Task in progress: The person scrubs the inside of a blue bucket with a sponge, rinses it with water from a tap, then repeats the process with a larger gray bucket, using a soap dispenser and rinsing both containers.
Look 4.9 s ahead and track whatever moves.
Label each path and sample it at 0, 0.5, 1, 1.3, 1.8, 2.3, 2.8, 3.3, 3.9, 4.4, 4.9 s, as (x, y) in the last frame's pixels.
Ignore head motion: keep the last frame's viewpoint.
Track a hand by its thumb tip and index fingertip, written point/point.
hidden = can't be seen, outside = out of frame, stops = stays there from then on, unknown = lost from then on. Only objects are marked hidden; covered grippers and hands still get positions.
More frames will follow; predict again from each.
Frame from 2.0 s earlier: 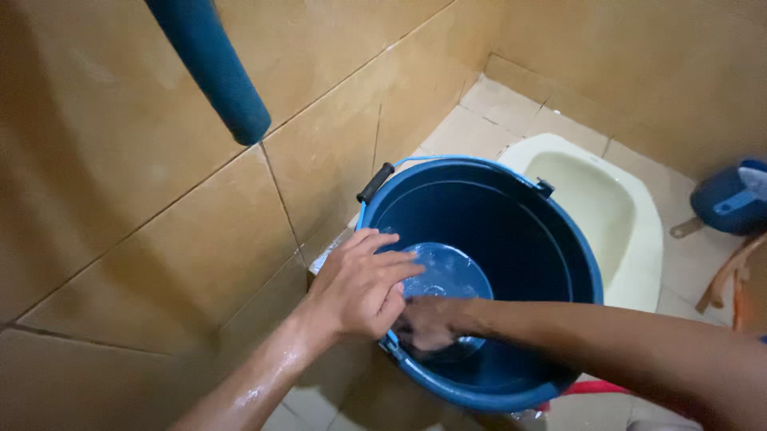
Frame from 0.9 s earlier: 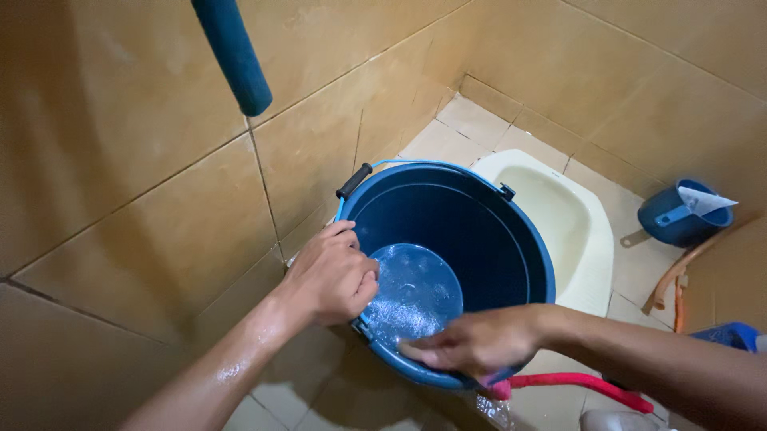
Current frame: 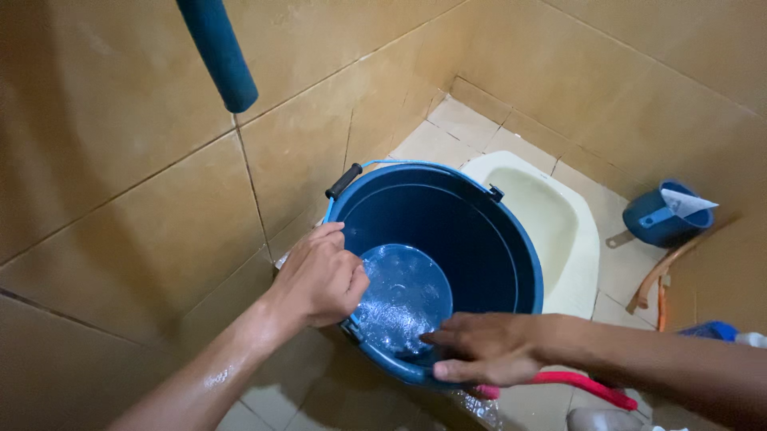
blue bucket: (434, 273) (437, 275) (434, 273) (437, 277) (439, 277) (429, 261) (423, 264) (430, 253) (429, 259) (428, 262) (422, 256)
tan and purple sponge: hidden (468, 303) (461, 322) (456, 335) hidden hidden hidden hidden (444, 336) (457, 337) hidden
left hand: (358, 273)/(346, 287) (362, 273)/(352, 289) (358, 275)/(344, 289) (361, 275)/(351, 288) (365, 276)/(354, 284) (369, 268)/(354, 276) (401, 291)/(373, 294) (362, 273)/(348, 279) (388, 298)/(386, 262) (384, 289)/(392, 240) (399, 285)/(389, 240)
right hand: (428, 369)/(425, 343) (478, 298)/(480, 298) (484, 277)/(492, 274) (448, 339)/(457, 337) (489, 318)/(466, 288) (463, 305)/(473, 295) (432, 375)/(419, 339) (415, 300)/(425, 352) (434, 308)/(411, 322) (439, 391)/(454, 360) (414, 370)/(403, 328)

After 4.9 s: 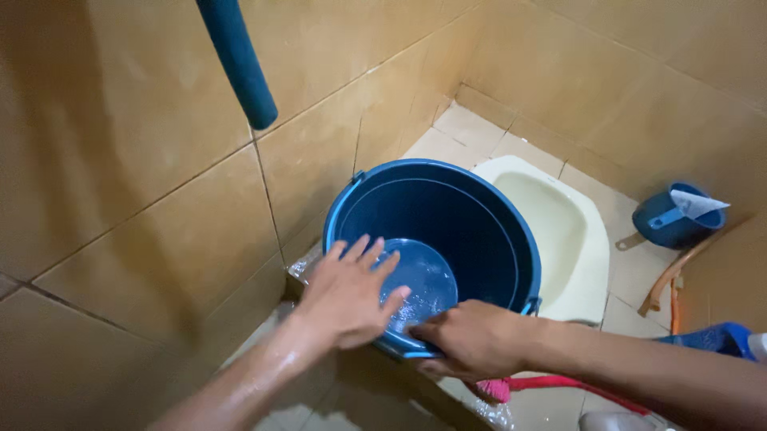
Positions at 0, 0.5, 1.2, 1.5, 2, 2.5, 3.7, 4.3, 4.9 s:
blue bucket: (431, 261) (436, 262) (423, 242) (432, 249) (435, 258) (433, 260) (431, 256) (437, 275) (433, 274)
left hand: (409, 290)/(399, 246) (380, 292)/(364, 290) (409, 300)/(381, 293) (392, 288)/(374, 272) (366, 283)/(349, 284) (363, 286)/(349, 285) (410, 325)/(372, 344) (382, 286)/(357, 289) (383, 288)/(355, 295)
right hand: (425, 375)/(412, 333) (461, 362)/(443, 339) (484, 365)/(444, 317) (562, 313)/(477, 260) (475, 321)/(508, 296) (485, 287)/(491, 280) (434, 313)/(471, 350) (475, 350)/(482, 348) (459, 266)/(427, 253)

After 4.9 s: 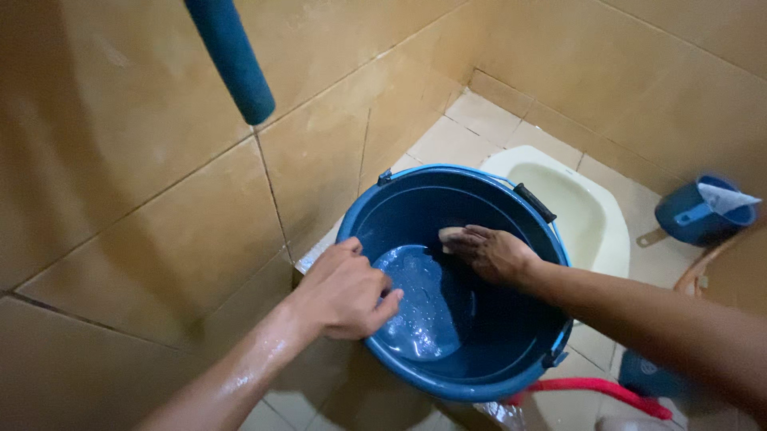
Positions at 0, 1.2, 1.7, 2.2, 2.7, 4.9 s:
blue bucket: (453, 283) (453, 283) (451, 282) (450, 285) (451, 284) (416, 283)
tan and purple sponge: (458, 239) (430, 266) (416, 307) hidden hidden (402, 299)
left hand: (400, 299)/(370, 306) (397, 304)/(375, 310) (393, 302)/(404, 265) (390, 303)/(410, 241) (391, 301)/(411, 243) unknown
right hand: (477, 266)/(442, 253) (426, 302)/(416, 281) (413, 318)/(399, 300) (412, 297)/(389, 275) (411, 295)/(387, 269) (406, 314)/(394, 298)

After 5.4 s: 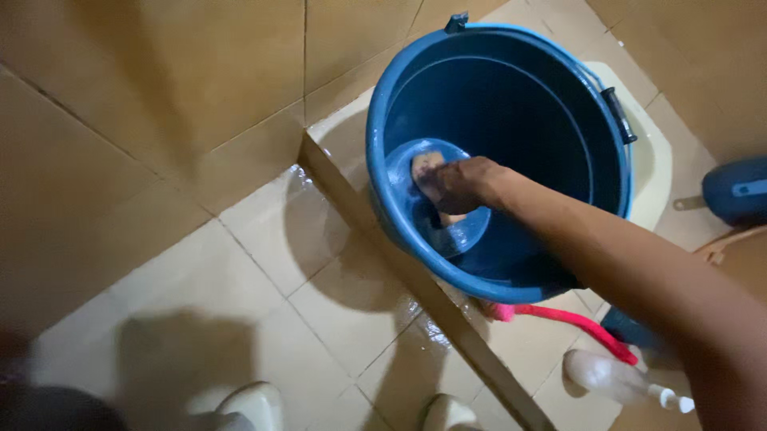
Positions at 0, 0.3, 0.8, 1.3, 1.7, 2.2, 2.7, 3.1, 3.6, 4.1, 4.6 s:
blue bucket: (497, 163) (497, 163) (554, 177) (573, 183) (570, 188) (569, 179) (566, 164) (565, 167) (569, 185) (588, 160) (600, 154)
tan and purple sponge: (436, 187) (439, 169) (453, 201) (460, 213) hidden hidden hidden (523, 135) (522, 277) (561, 167) (673, 115)
right hand: (431, 205)/(419, 184) (442, 183)/(435, 171) (462, 219)/(445, 192) (470, 231)/(456, 213) (447, 229)/(436, 203) (445, 203)/(430, 184) (507, 243)/(510, 237) (507, 170)/(493, 147) (497, 260)/(510, 276) (583, 197)/(588, 185) outside

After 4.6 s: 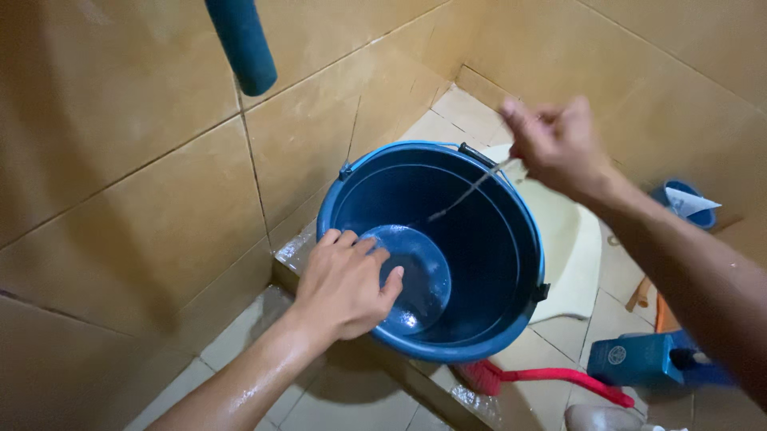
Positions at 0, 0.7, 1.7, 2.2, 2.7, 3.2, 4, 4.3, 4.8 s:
blue bucket: (431, 251) (436, 249) (638, 304) (481, 265) (469, 259) (469, 259) (444, 259) (400, 287) (398, 227)
tan and purple sponge: (525, 191) (640, 65) (537, 337) stops
left hand: (399, 274)/(380, 259) (399, 269)/(379, 261) (441, 146)/(457, 100) unknown
right hand: (496, 125)/(507, 158) (659, 23)/(600, 89) (587, 297)/(583, 275) (466, 392)/(429, 324) (350, 259)/(338, 226) (288, 190)/(270, 184) (402, 373)/(395, 364) (487, 404)/(458, 402) (444, 265)/(407, 256)

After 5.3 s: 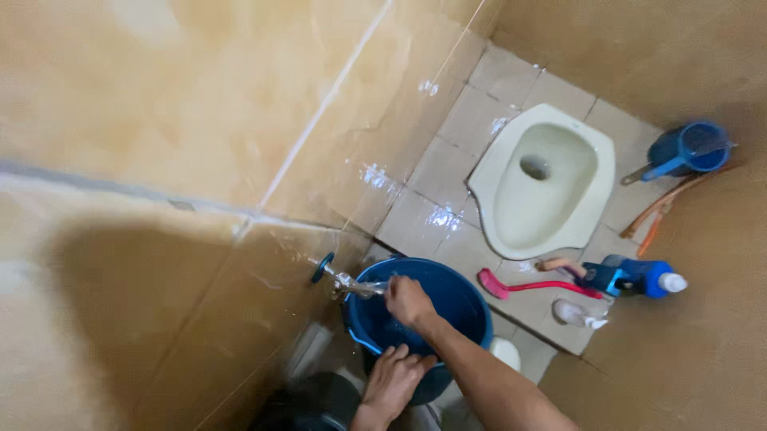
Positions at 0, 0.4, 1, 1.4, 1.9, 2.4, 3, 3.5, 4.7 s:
blue bucket: (417, 323) (407, 315) (403, 297) (398, 302) (387, 320) (383, 320) (399, 312) (395, 307) (412, 297)
left hand: (414, 372)/(428, 360) (435, 378)/(446, 358) (348, 317)/(346, 288) (333, 301)/(335, 279) (334, 334)/(332, 321) (365, 264)/(368, 280) (379, 374)/(381, 377) (382, 383)/(381, 380) (298, 334)/(289, 322)
right hand: (381, 290)/(385, 292) (373, 385)/(386, 360) (424, 339)/(424, 339) (416, 347)/(419, 346) (433, 359)/(432, 363) (445, 357)/(449, 358) (463, 312)/(457, 319) (344, 283)/(345, 282) (426, 357)/(427, 356)

